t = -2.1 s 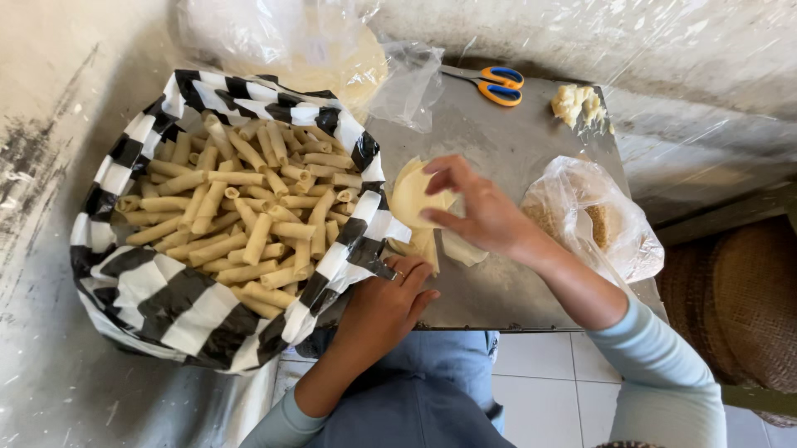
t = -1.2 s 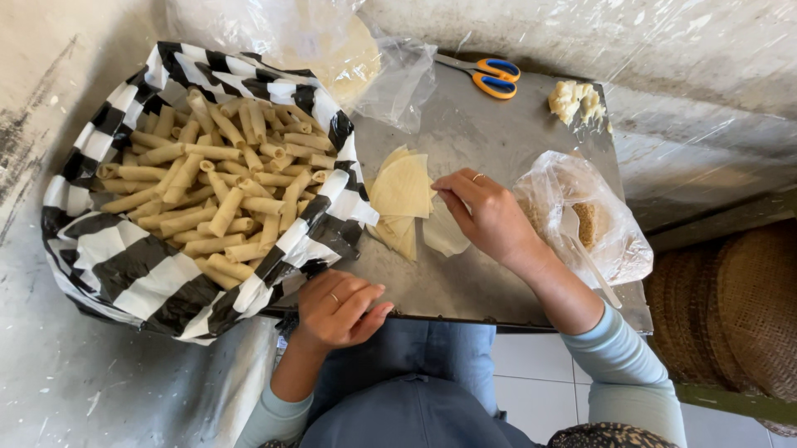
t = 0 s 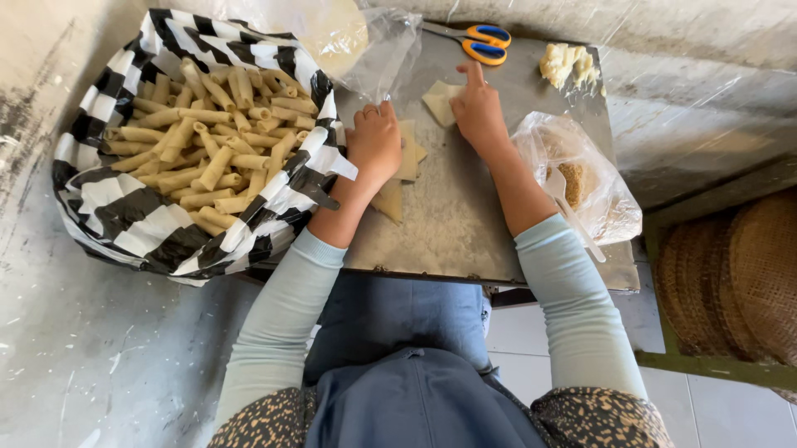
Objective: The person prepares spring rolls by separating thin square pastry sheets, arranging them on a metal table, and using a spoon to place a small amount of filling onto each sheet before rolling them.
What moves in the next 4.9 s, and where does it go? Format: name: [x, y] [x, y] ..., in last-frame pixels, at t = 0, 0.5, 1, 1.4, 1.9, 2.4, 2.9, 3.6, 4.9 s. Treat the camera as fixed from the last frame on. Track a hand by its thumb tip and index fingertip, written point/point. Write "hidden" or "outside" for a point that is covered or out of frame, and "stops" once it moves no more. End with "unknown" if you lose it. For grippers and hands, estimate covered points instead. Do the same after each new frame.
stack of pastry sheets: [403, 149] [397, 150] [413, 94] [382, 62] [391, 66] [422, 80] [435, 86] [417, 71] [363, 62]
left hand: [395, 139]/[382, 103] [401, 153]/[384, 127] [412, 81]/[408, 71] [378, 47]/[371, 40] [378, 48]/[374, 41] [420, 76]/[392, 51] [389, 69]/[392, 62] [346, 47]/[424, 46] [363, 64]/[353, 53]
right hand: [451, 96]/[460, 61] [453, 102]/[469, 75] [456, 72]/[454, 64] [475, 58]/[471, 53] [437, 104]/[437, 96] [438, 90]/[444, 77] [449, 85]/[458, 67] [476, 51]/[469, 44] [446, 71]/[439, 67]

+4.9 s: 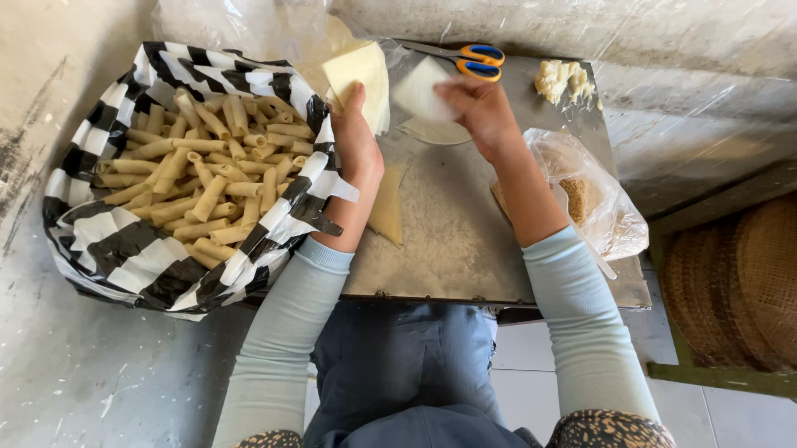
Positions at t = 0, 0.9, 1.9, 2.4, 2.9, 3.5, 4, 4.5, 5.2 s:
stack of pastry sheets: [360, 85] [371, 87] [410, 87] [405, 92] [405, 90] [353, 85] [359, 87] [366, 88] [402, 93]
thin pastry sheet: [426, 92] [435, 128] hidden hidden [438, 138] hidden hidden hidden hidden
thin pastry sheet: hidden hidden hidden hidden hidden [425, 126] [435, 135] [442, 136] [429, 144]
left hand: [359, 87]/[349, 77] [369, 88]/[362, 78] [353, 78]/[414, 77] [356, 79]/[412, 79] [398, 88]/[411, 85] [335, 84]/[335, 74] [341, 82]/[339, 78] [348, 82]/[357, 75] [375, 80]/[408, 75]
right hand: [443, 90]/[436, 85] [450, 125]/[461, 110] [398, 110]/[405, 101] [408, 108]/[403, 103] [427, 88]/[416, 90] [440, 125]/[443, 120] [454, 142]/[467, 123] [460, 141]/[470, 121] [405, 94]/[412, 86]

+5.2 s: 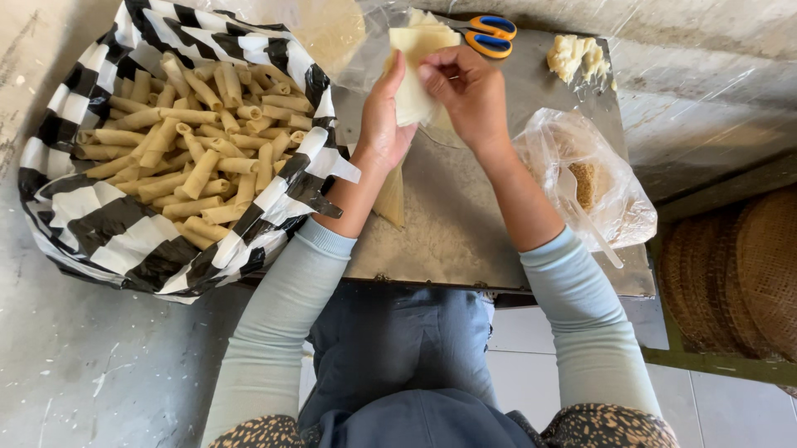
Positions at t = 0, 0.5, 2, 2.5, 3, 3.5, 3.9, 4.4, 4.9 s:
stack of pastry sheets: [416, 68] [422, 71] [392, 54] [377, 56] [380, 60] [386, 61] [397, 65] [407, 68] [407, 67]
thin pastry sheet: hidden hidden [468, 54] [446, 130] stops
left hand: [388, 52]/[423, 49] [383, 47]/[431, 46] [353, 53]/[378, 35] [334, 54]/[358, 39] [339, 54]/[365, 42] [345, 53]/[370, 40] [356, 51]/[390, 42] [370, 52]/[407, 45] [369, 51]/[403, 45]
right hand: [420, 70]/[428, 62] [424, 72]/[425, 68] [495, 37]/[488, 35] [450, 120]/[454, 91] [455, 121]/[465, 96] [452, 119]/[467, 95] [453, 100]/[460, 95] [452, 57]/[437, 62] [457, 56]/[463, 61]

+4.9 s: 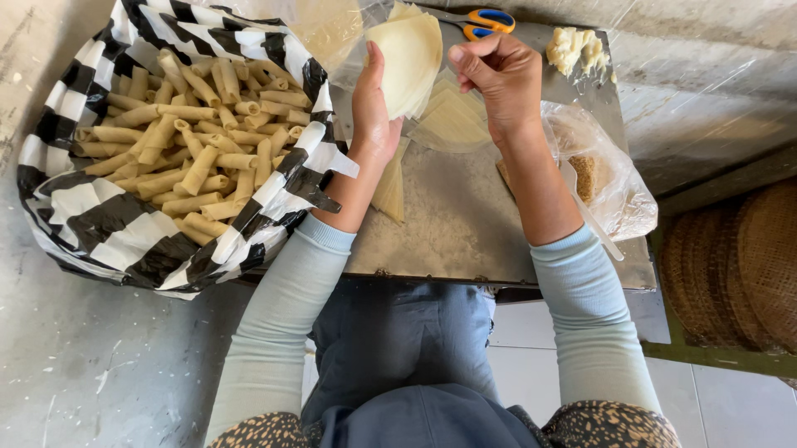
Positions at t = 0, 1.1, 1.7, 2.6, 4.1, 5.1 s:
stack of pastry sheets: [406, 62] [403, 70] [386, 62] [391, 63] [362, 30] [426, 66]
thin pastry sheet: hidden [440, 56] [438, 131] [441, 141] [455, 127] [455, 127]
left hand: [368, 46]/[402, 40] [391, 50]/[414, 46] [354, 48]/[370, 40] [359, 47]/[372, 41] [328, 39]/[342, 21] [420, 59]/[437, 53]
right hand: [457, 50]/[462, 55] [474, 46]/[460, 50] [448, 117]/[453, 110] [455, 142]/[468, 113] [440, 11]/outside [458, 68]/[450, 69]

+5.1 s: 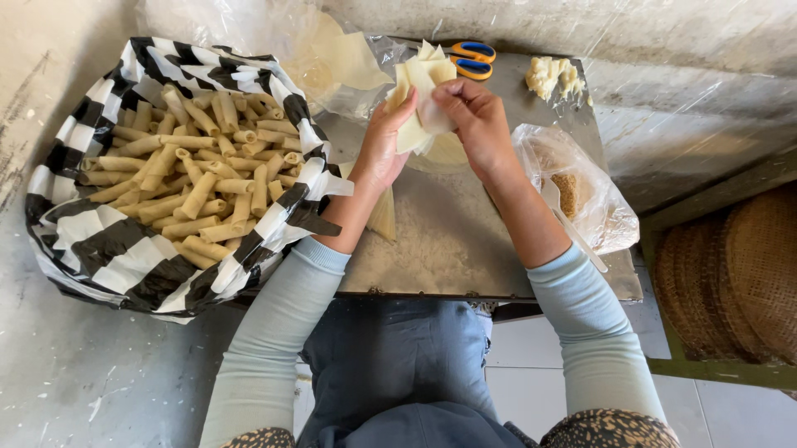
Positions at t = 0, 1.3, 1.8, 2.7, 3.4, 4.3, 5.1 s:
stack of pastry sheets: [412, 95] [402, 93] [379, 74] [395, 84] [391, 86] [404, 99] [429, 93]
thin pastry sheet: [433, 106] [447, 80] [422, 154] [430, 168] [432, 168] [439, 171] [439, 171]
left hand: [405, 89]/[422, 82] [415, 89]/[407, 73] [375, 79]/[369, 64] [389, 89]/[384, 69] [385, 87]/[381, 71] [371, 79]/[396, 72] [369, 80]/[438, 86]
right hand: [442, 95]/[434, 96] [464, 85]/[462, 71] [437, 151]/[435, 135] [442, 163]/[451, 139] [441, 164]/[450, 137] [441, 144]/[443, 136] [414, 120]/[428, 108]

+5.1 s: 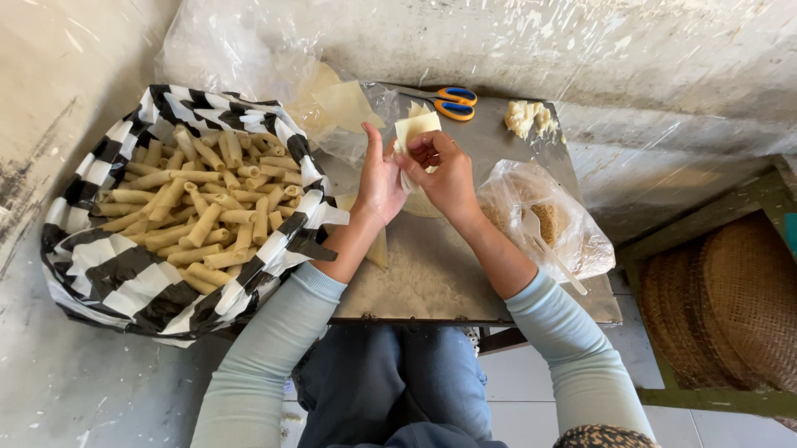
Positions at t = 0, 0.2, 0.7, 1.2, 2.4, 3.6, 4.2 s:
stack of pastry sheets: [416, 134] [413, 142] [374, 128] [378, 135] [383, 137] [397, 134] [389, 135]
thin pastry sheet: hidden hidden [413, 206] [425, 207] [425, 205] [431, 222] hidden
thin pastry sheet: hidden hidden hidden hidden hidden [434, 188] [431, 222]
left hand: [361, 123]/[424, 127] [378, 127]/[417, 128] [353, 121]/[361, 117] [359, 125]/[367, 120] [361, 126]/[370, 122] [379, 128]/[390, 124] [368, 126]/[381, 120]
right hand: [403, 158]/[416, 147] [418, 148]/[415, 145] [424, 183]/[424, 180] [439, 193]/[445, 190] [438, 199]/[451, 178] [448, 164]/[444, 163] [440, 207]/[450, 184]

